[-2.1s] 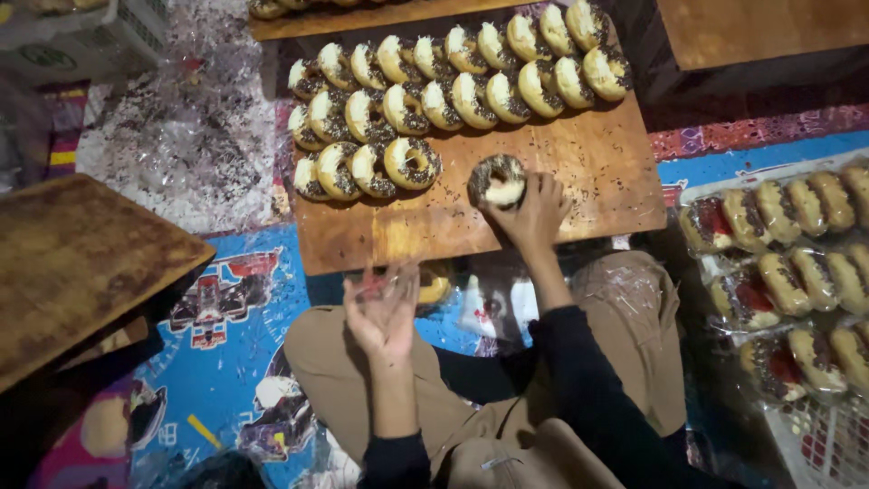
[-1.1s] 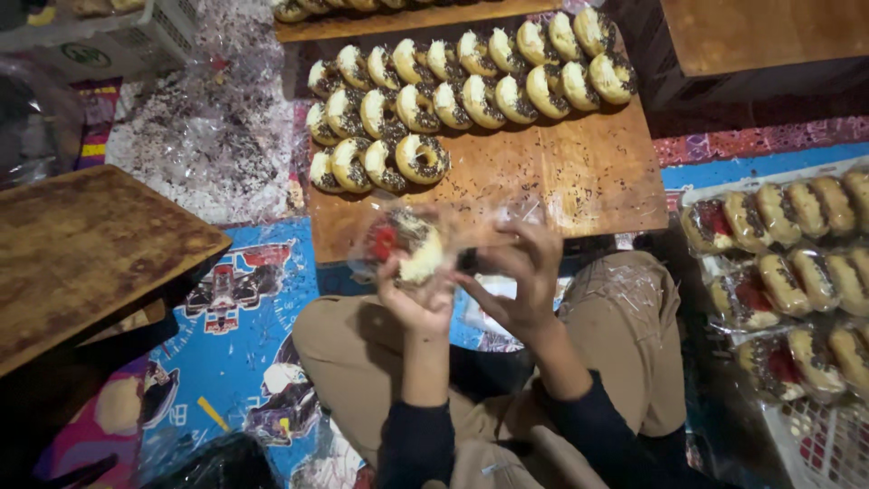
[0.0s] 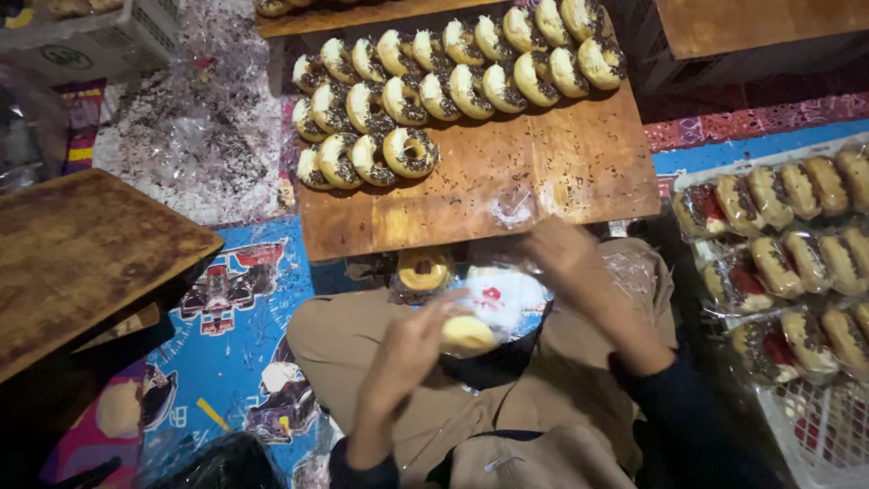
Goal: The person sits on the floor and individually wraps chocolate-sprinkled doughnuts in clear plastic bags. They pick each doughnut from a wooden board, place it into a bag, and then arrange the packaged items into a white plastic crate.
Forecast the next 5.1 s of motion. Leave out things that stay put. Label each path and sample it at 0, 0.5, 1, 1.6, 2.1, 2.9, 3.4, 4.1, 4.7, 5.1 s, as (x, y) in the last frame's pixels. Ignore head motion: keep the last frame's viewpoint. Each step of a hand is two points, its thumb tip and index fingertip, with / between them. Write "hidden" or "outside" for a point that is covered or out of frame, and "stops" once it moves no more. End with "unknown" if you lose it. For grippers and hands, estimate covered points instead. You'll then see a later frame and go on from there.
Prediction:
chocolate-sprinkled doughnut: (466, 333) (469, 362) (467, 370) (463, 373) (380, 316) (421, 332) (365, 372) (367, 354) (423, 276) (535, 304)
clear plastic bag with red logo: (466, 330) (469, 359) (470, 367) (466, 371) (379, 310) (421, 335) (365, 373) (367, 354) (423, 276) (535, 304)
stack of bagged doughnuts: (422, 270) (422, 270) (422, 270) (422, 270) (422, 270) (422, 270) (422, 270) (422, 270) (426, 271) (543, 267)
left hand: (444, 309)/(460, 297) (450, 333)/(453, 327) (458, 341)/(455, 342) (458, 338)/(465, 328) (352, 311)/(361, 289) (385, 297)/(397, 298) (321, 336)/(326, 331) (330, 359)/(329, 363) (411, 253)/(417, 260) (537, 315)/(511, 243)
right hand: (522, 257)/(525, 247) (455, 338)/(442, 314) (464, 337)/(458, 318) (460, 339)/(464, 326) (605, 264)/(627, 230) (446, 295)/(428, 298) (377, 327)/(375, 329) (395, 337)/(399, 330) (430, 256)/(444, 247) (526, 319)/(570, 249)

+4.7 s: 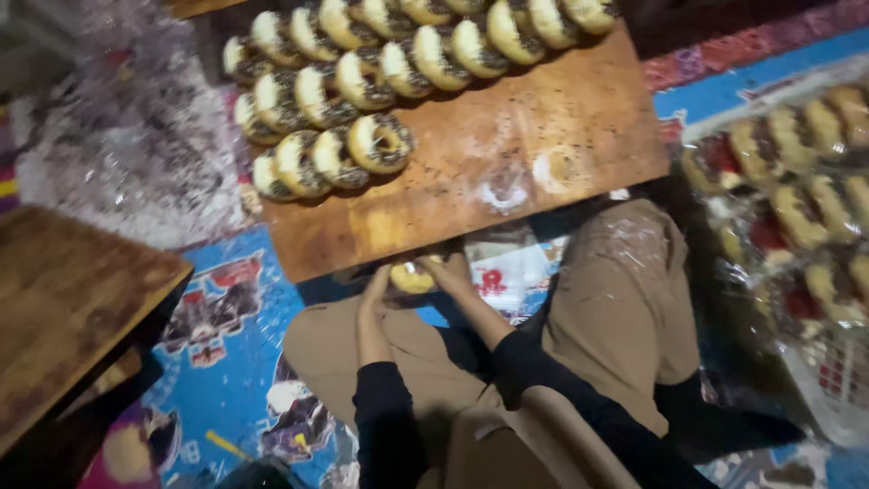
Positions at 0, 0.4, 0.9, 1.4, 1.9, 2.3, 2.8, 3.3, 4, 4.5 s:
chocolate-sprinkled doughnut: (413, 276) (539, 314) (630, 371) outside outside outside hidden hidden hidden hidden
clear plastic bag with red logo: (413, 276) (539, 314) (630, 371) outside outside outside hidden hidden hidden hidden
clear plastic bag with red logo: hidden hidden hidden hidden hidden (492, 271) (492, 271) (477, 276) (472, 282) (474, 288)
stack of bagged doughnuts: (414, 272) (541, 272) (637, 325) outside outside outside outside hidden hidden hidden
bunch of clear plastic strips: (627, 240) (627, 240) (627, 240) (627, 240) (647, 267) (516, 363) (204, 331) hidden hidden hidden
left hand: (395, 253)/(403, 256) (544, 329)/(504, 247) (623, 399)/(654, 344) (620, 222)/(617, 214) (677, 301)/(685, 257) (547, 366)/(542, 364) (231, 342)/(220, 315) (244, 355)/(238, 344) (478, 297)/(454, 275) (484, 305)/(452, 281)
right hand: (416, 258)/(430, 242) (531, 327)/(570, 245) (620, 384)/(675, 303) outside outside outside (563, 331)/(538, 307) (490, 258)/(493, 258) (478, 263)/(481, 262) (479, 261)/(484, 258)

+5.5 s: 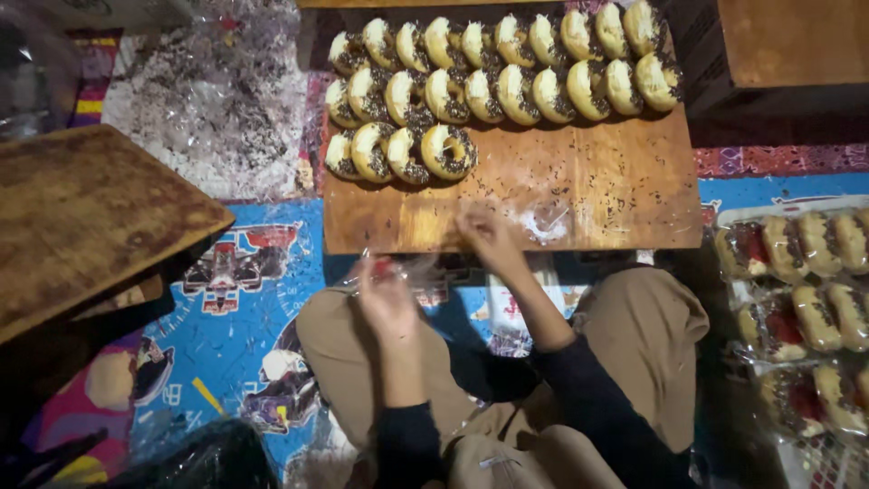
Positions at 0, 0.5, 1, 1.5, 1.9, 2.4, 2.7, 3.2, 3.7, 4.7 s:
chocolate-sprinkled doughnut: (448, 151) (448, 151) (507, 234) (468, 265) (497, 301) (536, 386) (522, 385) (539, 382) (532, 374) (428, 354)
clear plastic bag with red logo: (384, 272) (359, 290) (404, 257) (463, 265) (506, 303) (548, 398) (536, 398) (554, 396) (543, 384) (429, 356)
left hand: (364, 257)/(368, 255) (331, 290)/(342, 277) (378, 248)/(394, 231) (448, 274)/(453, 240) (469, 285)/(474, 269) (513, 346)/(524, 340) (521, 360)/(507, 332) (513, 345)/(516, 345) (508, 360)/(509, 351) (390, 323)/(399, 322)
right hand: (457, 216)/(448, 223) (540, 205)/(572, 155) (500, 259)/(531, 217) (484, 307)/(511, 255) (520, 338)/(518, 327) (536, 356)/(525, 338) (542, 362)/(536, 348) (532, 357)/(522, 338) (550, 350)/(553, 335) (448, 310)/(433, 306)

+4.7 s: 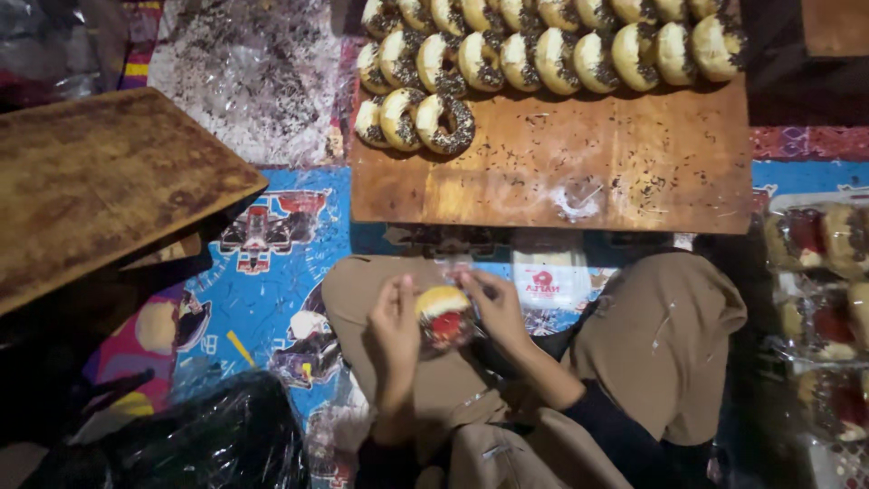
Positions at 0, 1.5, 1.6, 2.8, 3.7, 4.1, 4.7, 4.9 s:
chocolate-sprinkled doughnut: (443, 318) (484, 246) stops
chocolate-sprinkled doughnut: (444, 124) (444, 124) (444, 124) (452, 123) (520, 201) (457, 247) (487, 280) (521, 350)
clear plastic bag with red logo: (443, 319) (484, 246) stops
clear plastic bag with red logo: (546, 283) (539, 280) (540, 275) (375, 247) (410, 244) (445, 238) (489, 278) (522, 352)
left hand: (408, 285)/(417, 286) (526, 274)/(499, 243) (542, 278)/(531, 265) (339, 250)/(352, 238) (366, 239)/(388, 211) (415, 255)/(430, 223) (450, 254)/(449, 234) (505, 308)/(515, 294)
right hand: (466, 278)/(452, 274) (550, 280)/(550, 275) (554, 294)/(553, 289) (431, 145)/(481, 105) (525, 221)/(554, 183) (459, 292)/(487, 243) (505, 304)/(500, 297) (508, 297)/(510, 279)

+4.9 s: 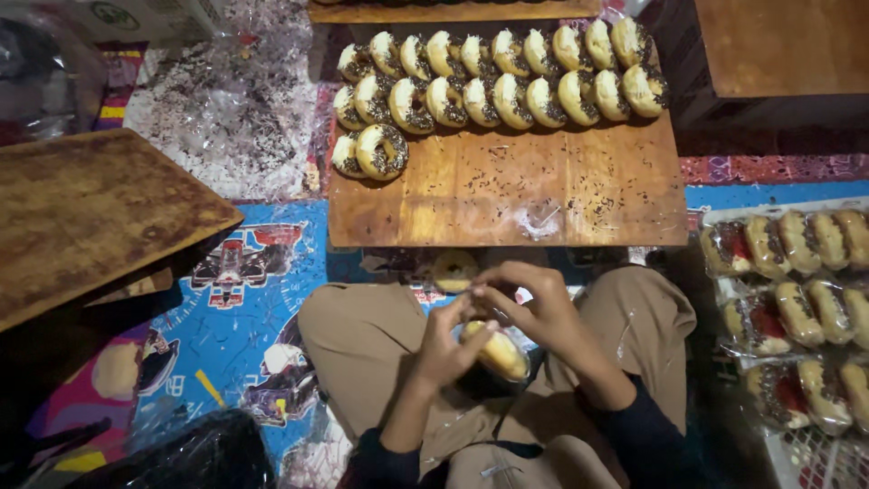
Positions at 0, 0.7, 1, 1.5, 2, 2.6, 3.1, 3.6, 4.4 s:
chocolate-sprinkled doughnut: (494, 349) (435, 332) (448, 293) (420, 330) (387, 340) (447, 270) (454, 277) stops
clear plastic bag with red logo: (496, 349) (435, 332) (449, 294) (419, 332) (389, 340) (447, 270) (454, 277) stops
clear plastic bag with red logo: (519, 301) (519, 301) (519, 301) (519, 301) (519, 301) (510, 302) (514, 291) (484, 286) (320, 302)
left hand: (478, 314)/(486, 301) (423, 308)/(433, 293) (446, 321)/(416, 282) (392, 298)/(394, 301) (364, 352)/(364, 356) (464, 278)/(448, 278) (511, 285)/(503, 278) (484, 300)/(449, 258) (290, 310)/(307, 292)
right hand: (479, 299)/(480, 282) (560, 276)/(557, 260) (441, 323)/(457, 262) (440, 282)/(432, 286) (417, 347)/(416, 354) (519, 278)/(517, 268) (537, 304)/(528, 298) (500, 288)/(503, 254) (508, 194)/(528, 159)

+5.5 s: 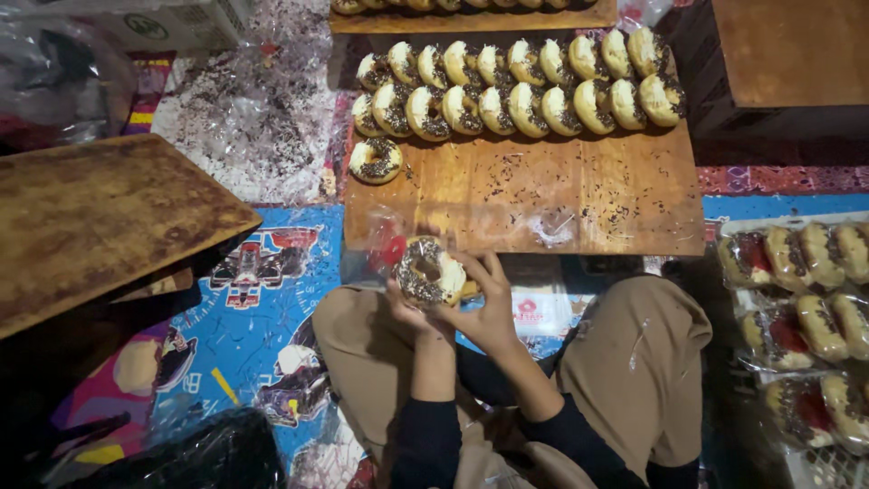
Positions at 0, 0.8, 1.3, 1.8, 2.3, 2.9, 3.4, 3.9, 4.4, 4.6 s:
chocolate-sprinkled doughnut: (429, 273) (431, 276) (523, 335) (514, 350) (455, 293) (425, 325) (402, 333) (470, 276) (460, 272) hidden
clear plastic bag with red logo: (391, 249) (435, 279) (530, 338) (522, 352) (456, 292) (425, 326) (405, 333) (470, 276) (460, 272) hidden
clear plastic bag with red logo: (534, 307) (534, 307) (534, 307) (534, 307) (534, 307) (534, 307) (534, 307) (520, 300) (534, 290) (439, 278)
left hand: (387, 282)/(405, 230) (431, 305)/(465, 256) (518, 321)/(520, 295) (507, 325)/(494, 330) (452, 316)/(425, 281) (391, 297)/(394, 305) (376, 339)/(373, 346) (479, 270)/(460, 272) (567, 332)/(576, 314) (425, 301)/(409, 267)
right hand: (427, 303)/(447, 249) (475, 315)/(497, 277) (509, 298)/(509, 281) (516, 321)/(515, 304) (485, 338)/(493, 280) (456, 280)/(449, 283) (445, 349)/(455, 346) (528, 275)/(529, 271) (535, 336)/(523, 313) (450, 336)/(430, 295)

